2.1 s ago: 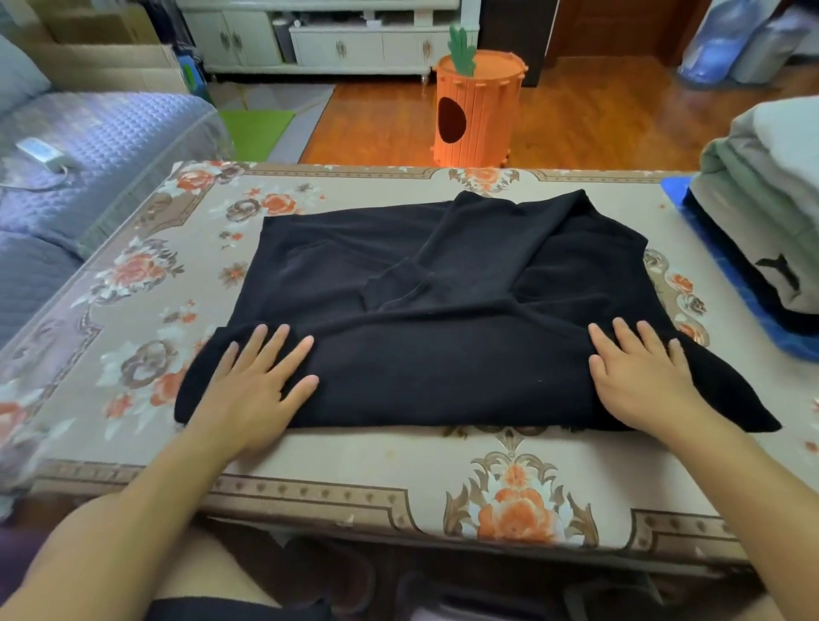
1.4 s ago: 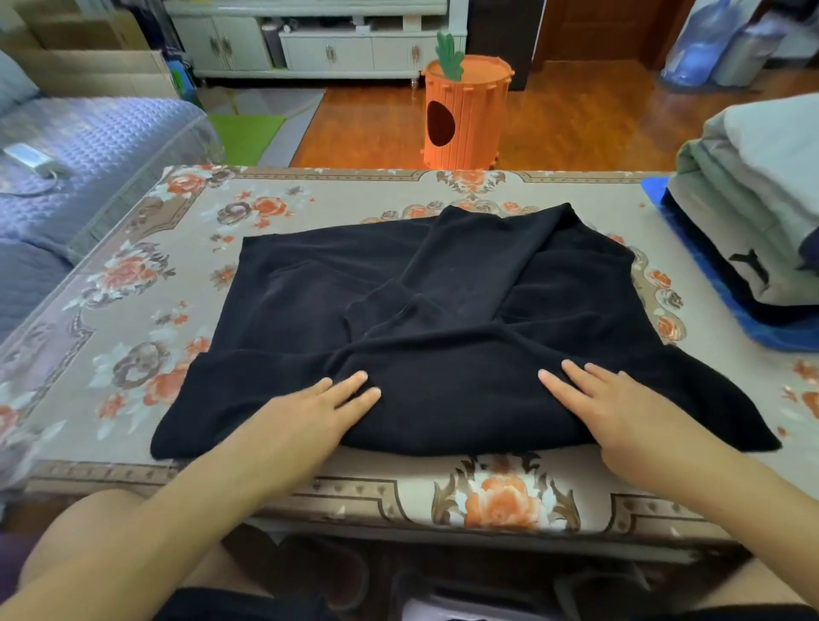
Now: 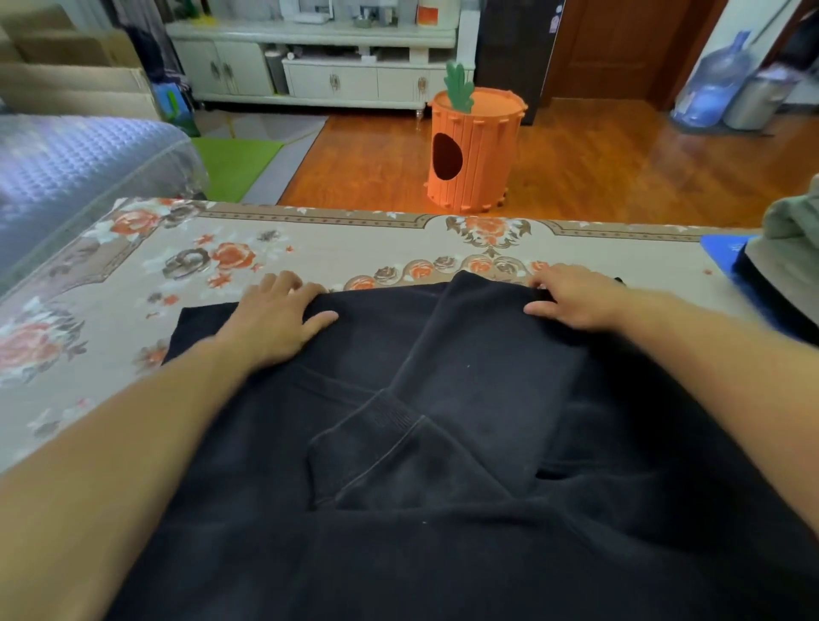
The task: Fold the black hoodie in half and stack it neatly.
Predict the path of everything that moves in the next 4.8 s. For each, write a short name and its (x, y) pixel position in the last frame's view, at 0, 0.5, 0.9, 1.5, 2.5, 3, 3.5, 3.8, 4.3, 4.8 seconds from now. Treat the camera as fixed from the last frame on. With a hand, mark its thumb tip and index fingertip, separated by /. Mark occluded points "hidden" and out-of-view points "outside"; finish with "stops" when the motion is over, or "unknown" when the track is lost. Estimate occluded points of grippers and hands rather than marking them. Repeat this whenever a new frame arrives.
black hoodie: (448, 467) (459, 568) (475, 578) (470, 603) outside outside outside outside outside (465, 581)
left hand: (332, 313)/(318, 293) (222, 393)/(220, 382) (240, 488)/(276, 458) (572, 576)/(557, 464) outside/(554, 492) (579, 619)/(542, 484) (230, 544)/(233, 466) (149, 529)/(184, 509) (109, 477)/(103, 488) (109, 490)/(63, 512)
right hand: (526, 308)/(534, 289) (678, 386)/(679, 374) (712, 488)/(648, 452) (676, 385)/(650, 367) (678, 418)/(711, 392) (548, 390)/(532, 342) (478, 511)/(473, 440) (487, 538)/(461, 465) (488, 547)/(460, 458) (486, 594)/(464, 481)

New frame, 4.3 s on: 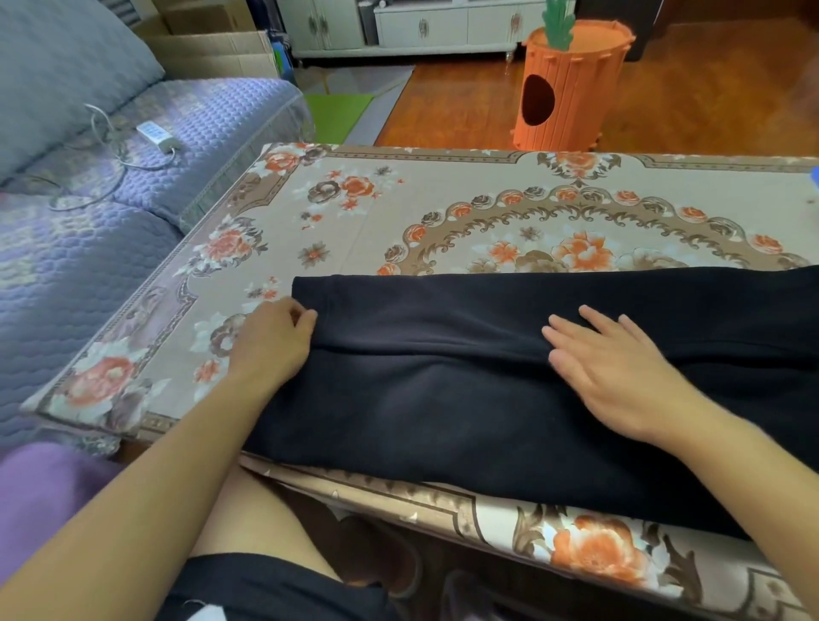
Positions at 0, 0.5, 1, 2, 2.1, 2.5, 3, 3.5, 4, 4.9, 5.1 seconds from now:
black hoodie: (531, 384) (539, 385) (543, 382) (679, 406) (652, 394) (675, 417) (642, 411) (636, 411) (636, 411) (668, 374) (619, 360)
left hand: (309, 310)/(303, 319) (305, 322)/(275, 337) (294, 310)/(274, 324) (774, 293)/(765, 277) (771, 345)/(773, 323) outside/(794, 381) (605, 445)/(593, 372) (644, 453)/(584, 351) (646, 454)/(588, 373) (580, 343)/(583, 342) (610, 361)/(591, 311)
right hand: (560, 343)/(540, 317) (555, 380)/(542, 332) (577, 432)/(577, 337) (715, 412)/(710, 353) (711, 415)/(689, 368) outside/(803, 386) (774, 402)/(757, 403) (751, 405)/(750, 367) (651, 319)/(661, 274) (754, 290)/(783, 222) (634, 318)/(638, 269)

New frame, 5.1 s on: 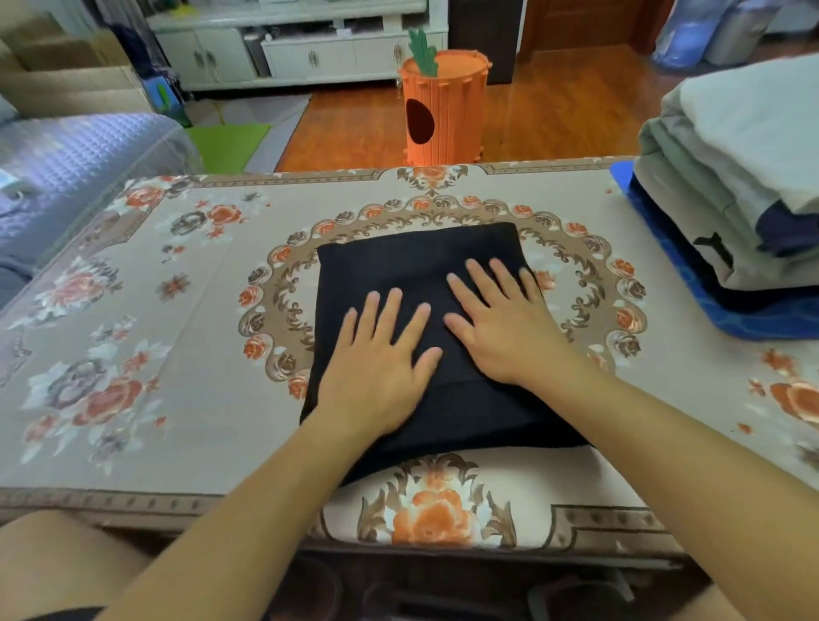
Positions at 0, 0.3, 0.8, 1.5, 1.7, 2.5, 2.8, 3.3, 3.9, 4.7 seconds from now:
black hoodie: (435, 343) (435, 343) (443, 354) (433, 394) (447, 385) (562, 425) (562, 430) outside outside (816, 153)
left hand: (433, 346)/(421, 304) (387, 333)/(373, 308) (372, 365)/(369, 376) (364, 313)/(402, 276) (404, 299)/(413, 249) (480, 341)/(480, 367) (498, 342)/(461, 322) outside (761, 29)/(694, 43) outside/(798, 57)
right hand: (446, 305)/(452, 262) (488, 313)/(516, 268) (517, 346)/(537, 346) (534, 404)/(549, 437) (439, 275)/(449, 246) (645, 354)/(655, 372) (651, 391)/(647, 347) outside outside outside

